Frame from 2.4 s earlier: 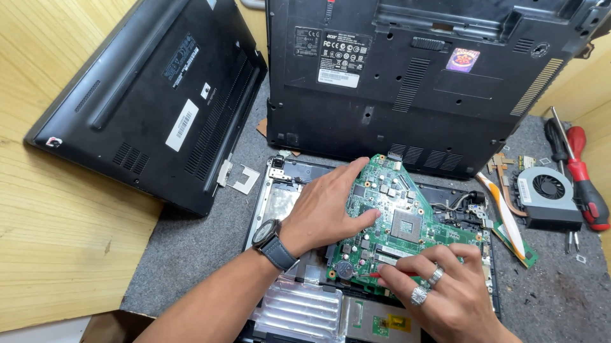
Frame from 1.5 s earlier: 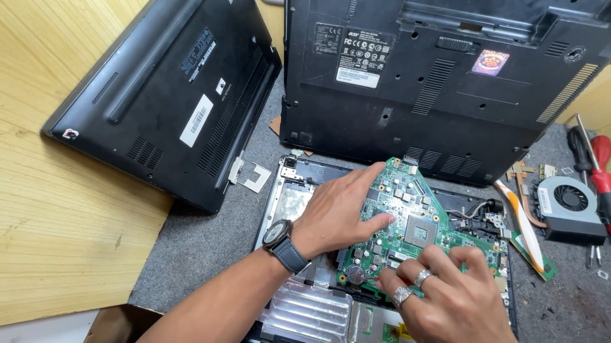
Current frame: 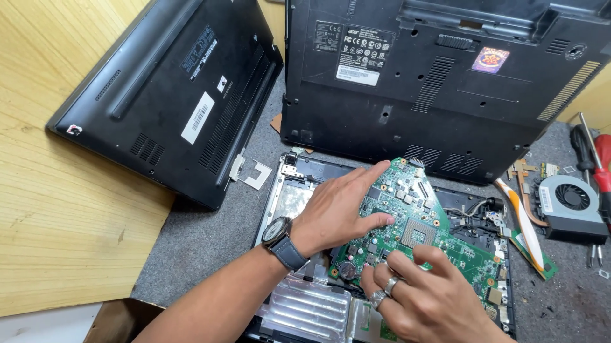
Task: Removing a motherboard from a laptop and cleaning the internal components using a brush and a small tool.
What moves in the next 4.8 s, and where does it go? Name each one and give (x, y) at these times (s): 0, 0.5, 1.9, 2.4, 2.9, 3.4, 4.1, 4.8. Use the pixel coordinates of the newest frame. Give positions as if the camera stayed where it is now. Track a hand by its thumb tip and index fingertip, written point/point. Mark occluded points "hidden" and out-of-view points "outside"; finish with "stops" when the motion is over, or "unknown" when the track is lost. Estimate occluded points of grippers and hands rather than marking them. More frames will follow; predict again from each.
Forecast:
small red-handled tool: hidden (378, 276) hidden (377, 271) (385, 287) (382, 285) (378, 285) (374, 284)
right hand: (372, 278)/(397, 305) (381, 276)/(392, 273) (381, 269)/(387, 271) (380, 277)/(395, 274) (389, 292)/(400, 287) (390, 293)/(396, 286) (366, 289)/(381, 289) (378, 284)/(382, 283)

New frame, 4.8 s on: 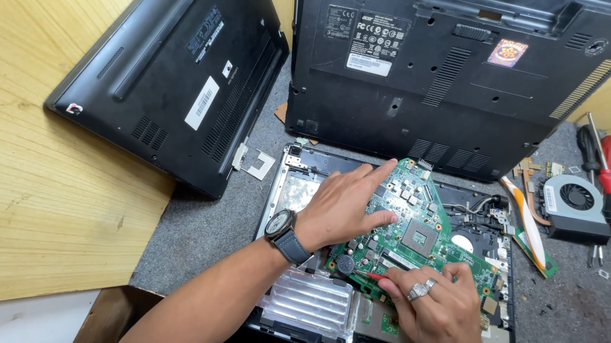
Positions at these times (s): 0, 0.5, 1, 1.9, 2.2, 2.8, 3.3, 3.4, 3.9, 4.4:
green laptop motherboard: (413, 244) (416, 243) (418, 242) (417, 244) (418, 243) (417, 243) (413, 254) stops
small red-handled tool: (380, 277) (368, 273) (376, 273) (373, 273) (373, 271) (394, 282) (389, 259) (384, 268) (379, 275) (370, 292)
coin cell battery: (346, 264) (315, 290) stops
left hand: (396, 217)/(395, 156) (398, 218)/(394, 157) (399, 218)/(394, 159) (399, 219)/(394, 159) (399, 220)/(395, 160) (397, 219)/(392, 160) (406, 227)/(384, 172) (402, 226)/(378, 176) (401, 221)/(364, 190) (400, 221)/(363, 192)
right hand: (384, 278)/(388, 276) (373, 274)/(384, 275) (383, 278)/(390, 271) (378, 279)/(383, 268) (379, 279)/(386, 271) (379, 284)/(388, 279) (388, 256)/(376, 261) (379, 265)/(369, 276) (374, 277)/(365, 281) (369, 292)/(357, 294)

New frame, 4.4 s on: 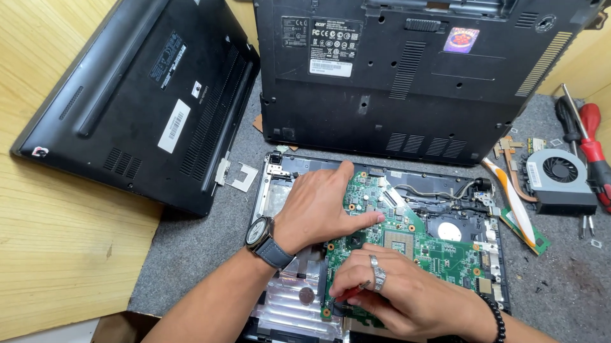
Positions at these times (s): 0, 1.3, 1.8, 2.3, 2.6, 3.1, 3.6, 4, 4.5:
small red-handled tool: (350, 293) (321, 319) (361, 312) (367, 312) (369, 309) (374, 274) (377, 279) (371, 285) (394, 280)
right hand: (350, 292)/(337, 296) (327, 310)/(319, 318) (338, 313)/(349, 312) (343, 312)/(348, 312) (343, 307)/(347, 309) (349, 271)/(351, 271) (351, 278)/(355, 279) (346, 285)/(351, 286) (339, 278)/(351, 286)

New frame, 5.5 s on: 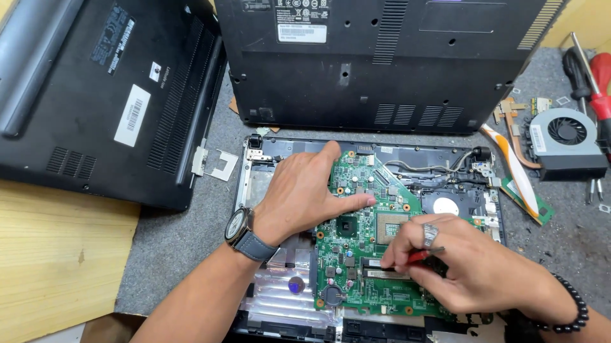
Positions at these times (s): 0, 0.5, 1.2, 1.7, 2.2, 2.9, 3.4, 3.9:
green laptop motherboard: (390, 237) (389, 237) (390, 237) (391, 237) (390, 237) (396, 236) (406, 238) (415, 237)
small red-handled tool: (417, 256) (419, 257) (449, 257) (452, 281) (481, 283) outside outside outside
left hand: (373, 201)/(334, 167) (372, 202)/(332, 170) (372, 201)/(331, 170) (373, 200)/(330, 172) (369, 199)/(329, 174) (376, 199)/(364, 134) (441, 332)/(478, 236) (443, 333)/(439, 257)
right hand: (404, 261)/(408, 268) (401, 266)/(410, 270) (437, 268)/(445, 278) (446, 295)/(455, 301) (481, 301)/(484, 299) outside outside outside

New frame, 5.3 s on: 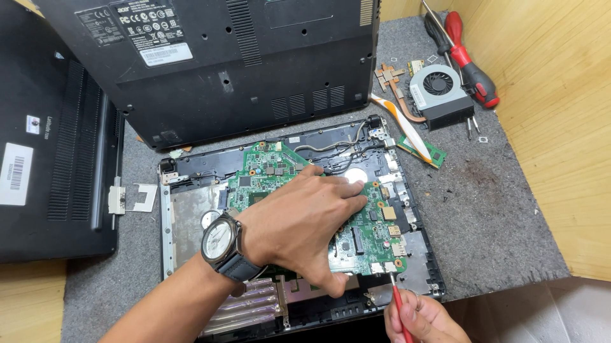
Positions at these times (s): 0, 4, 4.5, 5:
green laptop motherboard: (313, 212) (155, 196) (279, 194) (282, 204)
small red-handled tool: (401, 313) (421, 251) (356, 117) (380, 173)
left hand: (344, 288)/(336, 227) (22, 195)/(140, 27) (237, 122)/(283, 112) (276, 151)/(248, 161)
right hand: (402, 307)/(399, 328) (412, 261)/(400, 266) (357, 120)/(351, 110) (368, 177)/(377, 160)

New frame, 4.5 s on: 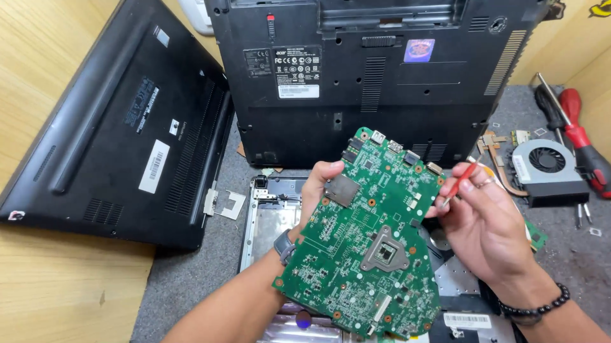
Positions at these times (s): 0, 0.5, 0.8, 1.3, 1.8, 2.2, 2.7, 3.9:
green laptop motherboard: (368, 238) (376, 251) (377, 257) (374, 259) stops
small red-handled tool: (461, 181) (487, 247) (456, 272) (434, 276) (451, 275) (405, 265) (386, 282) (406, 289)
left hand: (345, 162)/(388, 161) (379, 199)/(348, 201) (383, 210)/(361, 216) (382, 213)/(345, 209) (387, 206)/(343, 206) (387, 205)/(341, 203) (385, 205)/(341, 205) (383, 206)/(347, 211)
right hand: (462, 184)/(456, 173) (471, 247)/(485, 233) (442, 268)/(441, 263) (422, 274)/(419, 267) (451, 272)/(428, 253) (425, 263)/(402, 256) (394, 301)/(377, 279) (423, 282)/(423, 273)

